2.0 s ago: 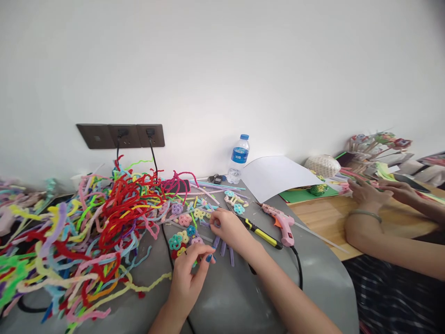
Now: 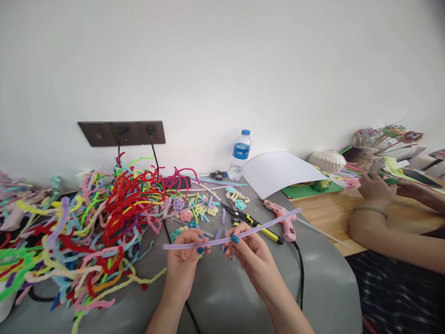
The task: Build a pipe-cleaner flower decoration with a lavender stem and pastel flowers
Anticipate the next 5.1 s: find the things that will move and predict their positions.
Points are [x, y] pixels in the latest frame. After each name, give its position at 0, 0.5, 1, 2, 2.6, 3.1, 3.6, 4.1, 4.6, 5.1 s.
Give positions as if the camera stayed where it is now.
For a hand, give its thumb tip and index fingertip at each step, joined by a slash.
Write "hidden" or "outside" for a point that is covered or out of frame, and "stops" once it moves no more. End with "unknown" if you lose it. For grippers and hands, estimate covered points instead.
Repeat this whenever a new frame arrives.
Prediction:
long lavender pipe cleaner: [233, 238] [240, 244] [239, 256] [259, 234] [264, 244] [255, 256] [249, 262] [245, 256] [250, 256] [255, 255]
left hand: [204, 243]/[201, 244] [217, 241]/[217, 239] [223, 254]/[214, 242] [223, 249]/[230, 250] [218, 239]/[225, 242] [215, 229]/[217, 234] [215, 230]/[216, 230] [211, 230]/[212, 229] [215, 226]/[215, 225] [208, 226]/[212, 229]
right hand: [234, 233]/[233, 238] [230, 240]/[229, 247] [239, 249]/[237, 254] [247, 236]/[248, 233] [255, 241]/[255, 241] [252, 256]/[253, 261] [259, 271]/[254, 274] [256, 263]/[254, 273] [260, 263]/[260, 274] [266, 261]/[269, 271]

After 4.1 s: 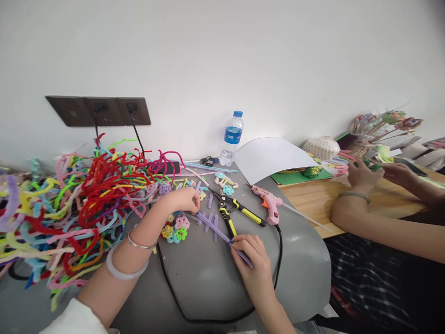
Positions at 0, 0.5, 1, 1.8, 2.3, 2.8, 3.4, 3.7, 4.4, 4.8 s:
long lavender pipe cleaner: [225, 238] [230, 238] [231, 237] [224, 238] [218, 241] [213, 242] [212, 225] [210, 229] [195, 228] [189, 225]
left hand: [194, 214]/[196, 213] [198, 210]/[199, 209] [186, 210]/[191, 213] [172, 217]/[172, 224] [163, 220]/[165, 225] [188, 246]/[196, 236] [195, 235]/[203, 228] [188, 232]/[192, 236] [194, 225]/[193, 223] [194, 224]/[193, 224]
right hand: [235, 244]/[232, 254] [239, 244]/[237, 254] [241, 243]/[244, 252] [236, 244]/[244, 258] [232, 243]/[240, 259] [228, 241]/[233, 256] [204, 221]/[203, 228] [208, 226]/[208, 228] [204, 227]/[203, 230] [205, 230]/[206, 234]

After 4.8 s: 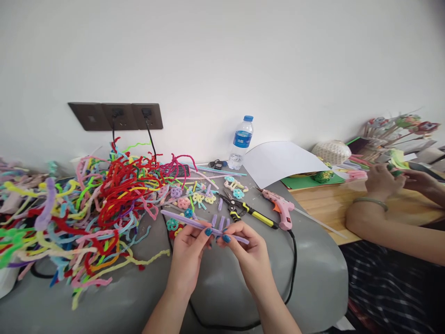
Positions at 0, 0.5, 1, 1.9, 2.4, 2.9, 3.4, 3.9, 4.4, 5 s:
long lavender pipe cleaner: [206, 228] [207, 232] [212, 245] [215, 251] [210, 250] [226, 222] [197, 220] [207, 227] [228, 227] [233, 220]
left hand: [212, 227]/[209, 227] [213, 231]/[211, 231] [226, 254]/[219, 247] [233, 281]/[220, 254] [216, 284]/[220, 244] [220, 245]/[215, 240] [208, 229]/[204, 233] [214, 239]/[207, 240] [233, 263]/[216, 257] [215, 235]/[220, 240]
right hand: [223, 233]/[223, 237] [223, 239]/[225, 240] [226, 249]/[228, 254] [224, 263]/[227, 265] [210, 271]/[215, 274] [216, 241]/[220, 239] [222, 238]/[222, 242] [223, 240]/[222, 243] [221, 247]/[224, 250] [227, 223]/[230, 228]

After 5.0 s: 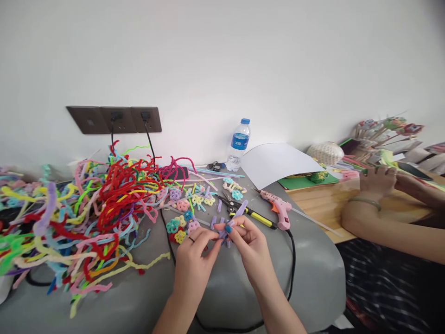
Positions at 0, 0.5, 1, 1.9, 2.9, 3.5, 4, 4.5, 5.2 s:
long lavender pipe cleaner: [233, 221] [235, 221] [236, 222] [235, 226] [228, 231] [232, 228] [231, 226] [236, 228] [237, 232]
left hand: [216, 236]/[221, 241] [215, 234]/[222, 238] [212, 233]/[219, 235] [217, 237]/[222, 242] [213, 236]/[213, 236] [226, 245]/[222, 242] [224, 251]/[227, 245] [221, 245]/[222, 247] [211, 241]/[218, 247]
right hand: [227, 224]/[230, 229] [228, 224]/[231, 228] [232, 224]/[234, 231] [236, 224]/[232, 227] [231, 233]/[227, 226] [234, 229]/[231, 220] [230, 231]/[230, 219] [230, 232]/[228, 235] [237, 229]/[229, 230]

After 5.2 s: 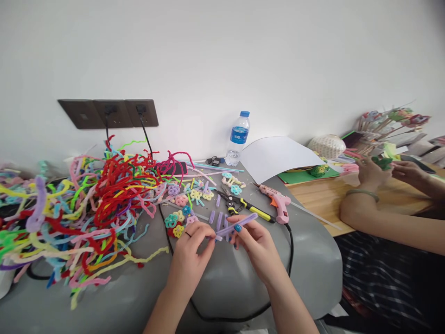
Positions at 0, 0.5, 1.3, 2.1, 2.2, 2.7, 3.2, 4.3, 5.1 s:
long lavender pipe cleaner: [235, 226] [228, 227] [231, 230] [229, 227] [224, 225] [220, 230] [220, 232] [216, 236] [214, 233]
pink hot glue gun: [278, 199] [278, 199] [278, 199] [278, 199] [278, 199] [278, 200] [299, 200] [243, 263] [243, 259]
left hand: [209, 236]/[216, 241] [197, 230]/[195, 235] [199, 245]/[200, 239] [202, 238]/[205, 243] [197, 237]/[201, 241] [194, 245]/[198, 249] [194, 247]/[199, 251] [190, 250]/[195, 255] [189, 251]/[196, 255]
right hand: [234, 223]/[227, 224] [249, 218]/[242, 221] [252, 217]/[247, 224] [243, 219]/[239, 223] [255, 216]/[252, 217] [273, 211]/[285, 218] [294, 214]/[292, 217] [242, 277]/[244, 294] [244, 274]/[255, 298]

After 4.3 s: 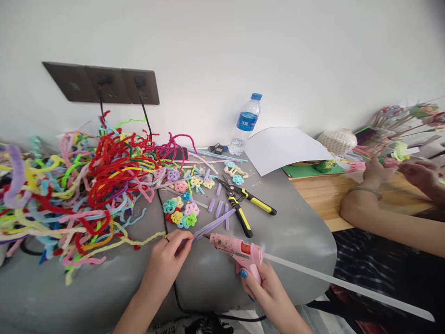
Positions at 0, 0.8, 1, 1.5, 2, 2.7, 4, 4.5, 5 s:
pink hot glue gun: [241, 252] [242, 249] [244, 247] [246, 242] [248, 237] [269, 225] [284, 195] stops
right hand: [239, 265]/[238, 279] [241, 262]/[249, 284] [244, 261]/[252, 282] [245, 256]/[255, 283] [246, 251]/[256, 279] [270, 237]/[250, 241] [281, 200]/[292, 214] [227, 221]/[219, 216] [224, 222]/[217, 217]

